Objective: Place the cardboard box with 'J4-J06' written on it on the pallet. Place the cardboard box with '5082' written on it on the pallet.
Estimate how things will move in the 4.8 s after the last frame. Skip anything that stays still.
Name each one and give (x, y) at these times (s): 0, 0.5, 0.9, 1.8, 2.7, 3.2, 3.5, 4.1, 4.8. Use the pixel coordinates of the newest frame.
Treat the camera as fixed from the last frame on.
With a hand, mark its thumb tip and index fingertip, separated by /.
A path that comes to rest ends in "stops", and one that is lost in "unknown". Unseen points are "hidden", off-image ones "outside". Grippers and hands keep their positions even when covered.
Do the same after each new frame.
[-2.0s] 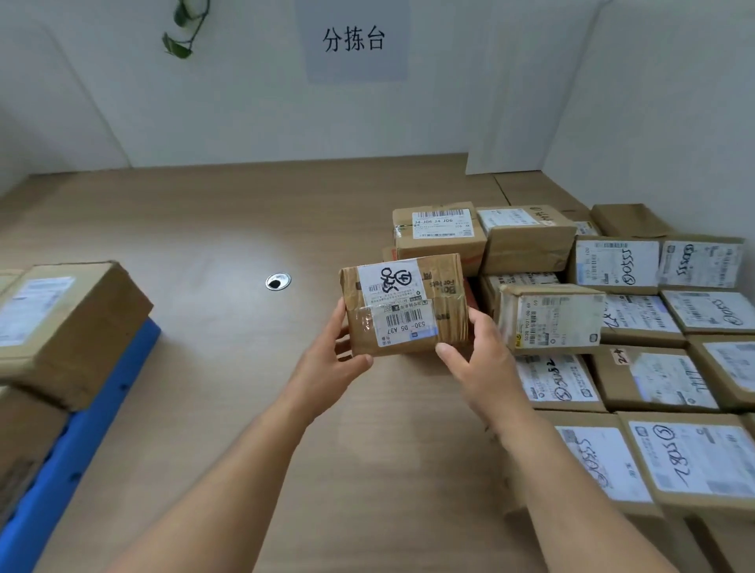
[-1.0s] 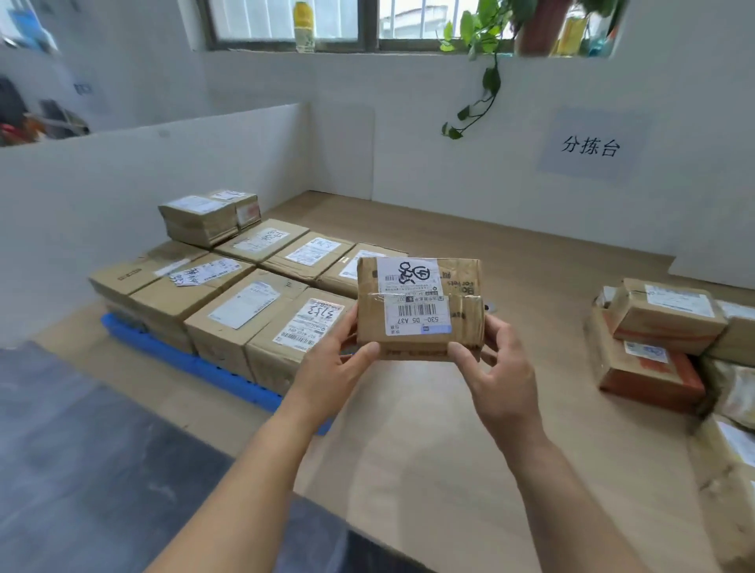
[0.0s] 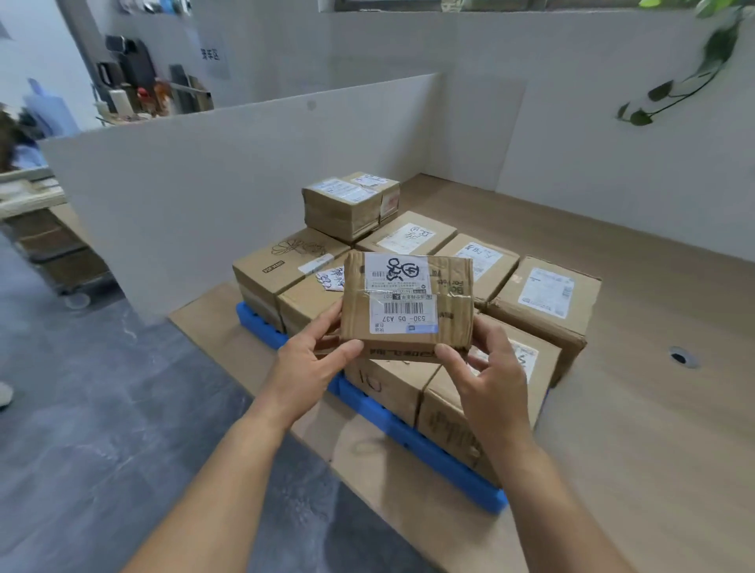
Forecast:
taped cardboard box marked 0285: (407, 304) (365, 268) (308, 232) (307, 225) (316, 230) stops
left hand: (360, 342)/(351, 294) (323, 292)/(318, 254) (268, 250)/(277, 222) (272, 235)/(282, 210) (262, 186)/(278, 171) (399, 348)/(418, 327) (550, 486)/(575, 414) outside outside
right hand: (438, 348)/(459, 315) (384, 297)/(407, 275) (310, 252)/(337, 242) (310, 249)/(332, 234) (341, 240)/(360, 223) (436, 357)/(464, 349) (585, 510)/(658, 499) outside outside

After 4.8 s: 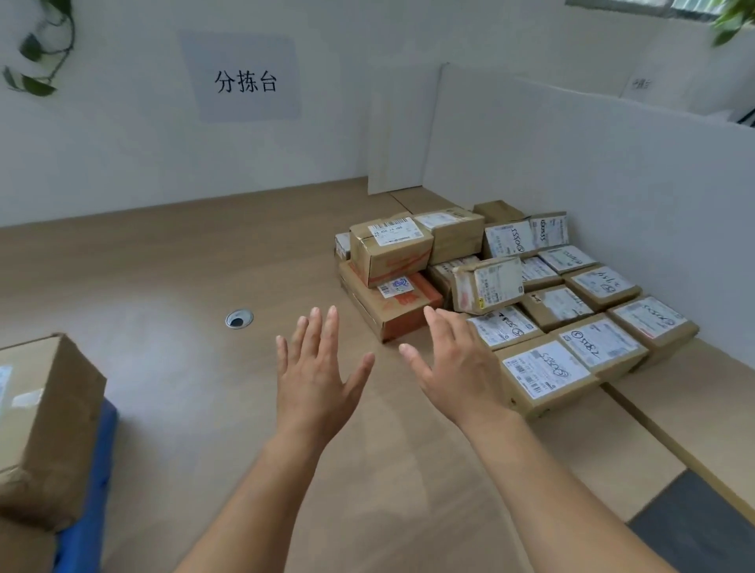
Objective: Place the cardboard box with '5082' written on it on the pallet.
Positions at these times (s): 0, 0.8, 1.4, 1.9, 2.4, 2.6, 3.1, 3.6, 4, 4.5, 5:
cardboard box labeled J4-J06: (392, 247) (392, 242) (384, 252) (389, 267) (360, 308) (347, 314) outside hidden hidden hidden hidden
left hand: (370, 354)/(328, 302) (382, 245)/(351, 229) (371, 258)/(364, 238) (378, 298)/(358, 256) (354, 361)/(315, 316) (336, 388)/(293, 334) outside unknown
right hand: (405, 344)/(431, 312) (427, 228)/(436, 227) (415, 247)/(419, 230) (423, 289)/(429, 240) (408, 339)/(408, 273) (402, 354)/(403, 274) outside/(169, 528) unknown

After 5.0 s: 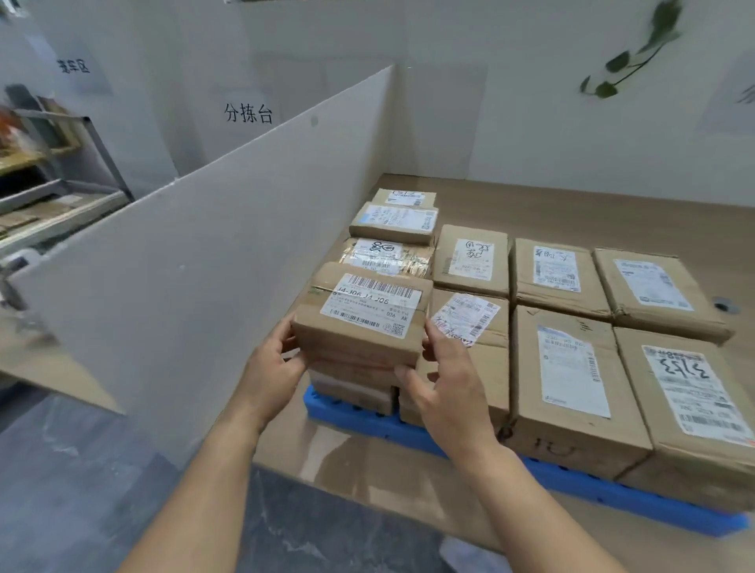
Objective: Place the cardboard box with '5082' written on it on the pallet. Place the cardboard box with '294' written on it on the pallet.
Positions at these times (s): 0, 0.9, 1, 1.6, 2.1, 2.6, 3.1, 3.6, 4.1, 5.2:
left hand: (316, 344)/(317, 309) (316, 354)/(324, 334) (315, 354)/(325, 334) (319, 354)/(324, 325) (314, 283)/(302, 238) (641, 409)/(605, 359) outside outside outside outside
right hand: (397, 367)/(424, 314) (395, 368)/(411, 326) (394, 369)/(410, 326) (404, 369)/(409, 324) (454, 348)/(466, 311) (692, 423)/(687, 400) outside outside outside outside

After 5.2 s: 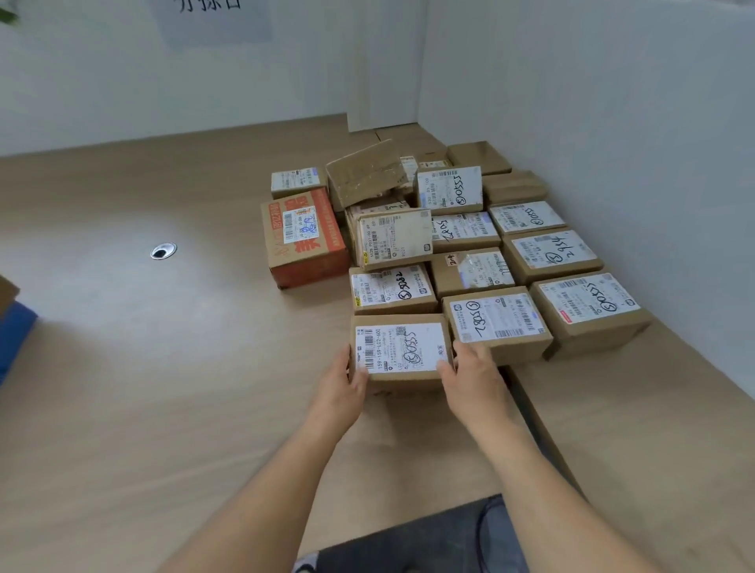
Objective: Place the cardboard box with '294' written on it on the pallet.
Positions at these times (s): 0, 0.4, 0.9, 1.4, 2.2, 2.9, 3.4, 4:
cardboard box marked 5550: (401, 351) (395, 364) (303, 353) (37, 421) outside outside outside outside
left hand: (364, 363)/(364, 345) (360, 400)/(350, 351) (265, 417)/(228, 358) outside outside outside outside outside
right hand: (443, 355)/(451, 348) (426, 396)/(446, 341) (342, 397)/(355, 316) (93, 477)/(110, 365) outside outside outside outside

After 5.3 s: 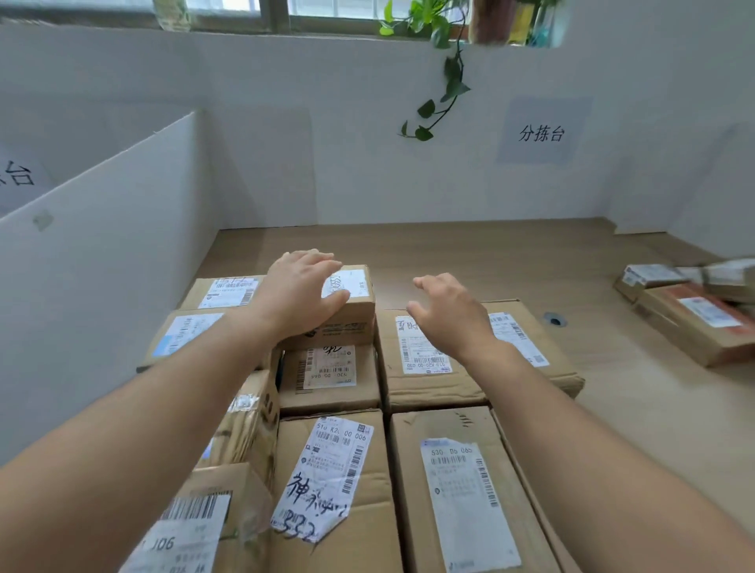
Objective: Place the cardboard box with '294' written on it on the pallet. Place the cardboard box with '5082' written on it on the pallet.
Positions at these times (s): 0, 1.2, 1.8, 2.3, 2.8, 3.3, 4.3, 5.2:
left hand: (348, 286)/(342, 255) outside outside outside outside outside outside outside
right hand: (414, 296)/(414, 273) outside outside outside outside outside outside outside

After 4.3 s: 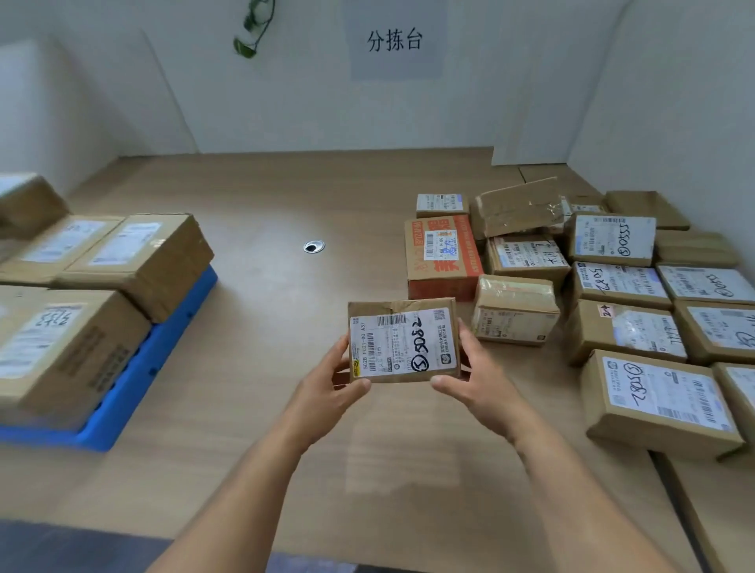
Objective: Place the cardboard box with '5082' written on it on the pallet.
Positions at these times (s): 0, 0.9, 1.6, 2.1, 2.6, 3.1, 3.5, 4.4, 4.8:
cardboard box marked 5082: (403, 340) (1, 364) outside outside outside outside outside outside outside
left hand: (366, 381)/(355, 328) outside outside outside outside outside outside outside outside
right hand: (428, 379)/(449, 314) outside/(17, 336) outside outside outside outside outside outside outside/(42, 326)

